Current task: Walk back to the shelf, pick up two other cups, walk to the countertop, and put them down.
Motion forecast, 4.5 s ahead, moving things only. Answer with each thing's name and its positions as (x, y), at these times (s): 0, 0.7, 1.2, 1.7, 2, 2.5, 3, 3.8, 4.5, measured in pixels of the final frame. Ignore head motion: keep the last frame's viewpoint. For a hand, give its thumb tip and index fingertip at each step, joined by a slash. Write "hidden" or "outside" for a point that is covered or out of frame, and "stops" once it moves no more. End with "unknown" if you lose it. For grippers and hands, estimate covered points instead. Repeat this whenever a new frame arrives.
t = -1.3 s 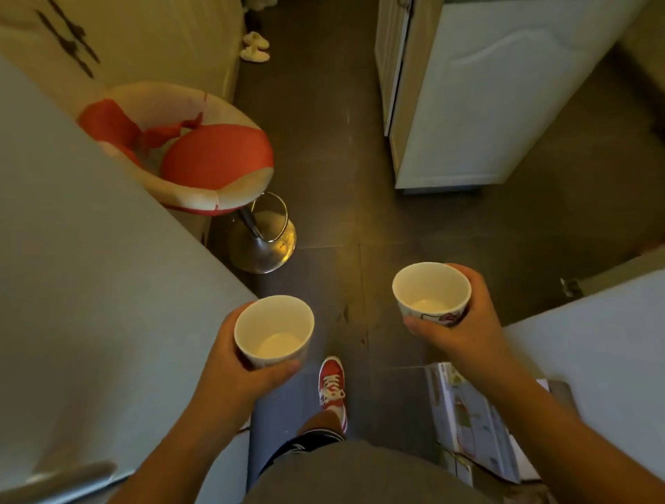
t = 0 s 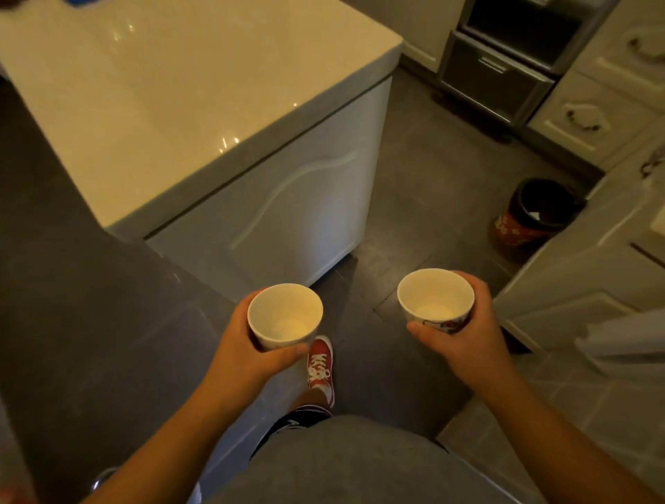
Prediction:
white ceramic cup: (285, 316) (469, 129) (495, 53) outside outside outside outside outside outside
white cup with cartoon print: (435, 298) (584, 210) (601, 62) outside outside outside outside outside outside
left hand: (305, 350)/(278, 293) (477, 146)/(477, 104) (515, 58)/(498, 33) outside outside outside outside outside outside
right hand: (406, 328)/(446, 274) (542, 226)/(598, 193) (574, 83)/(616, 45) (572, 11)/outside outside outside outside outside outside

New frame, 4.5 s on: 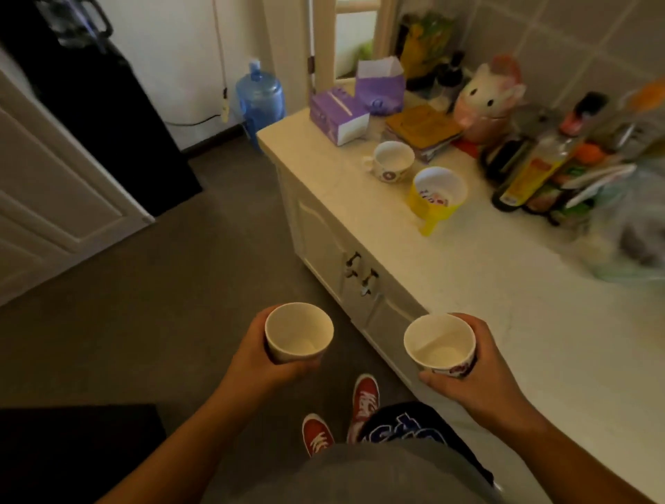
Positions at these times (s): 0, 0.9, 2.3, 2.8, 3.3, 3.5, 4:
white ceramic cup: (299, 333) (363, 190) (354, 187) stops
white cup with cartoon print: (439, 345) (439, 228) (393, 209) (392, 212) (394, 216) stops
left hand: (317, 367)/(292, 308) (372, 206)/(368, 169) (337, 190)/(349, 165) (327, 198)/(341, 170) stops
right hand: (416, 378)/(444, 320) (409, 241)/(453, 214) (361, 216)/(412, 201) (362, 213)/(413, 209) (366, 215)/(416, 213) (366, 218)/(417, 214) (369, 216)/(423, 214)

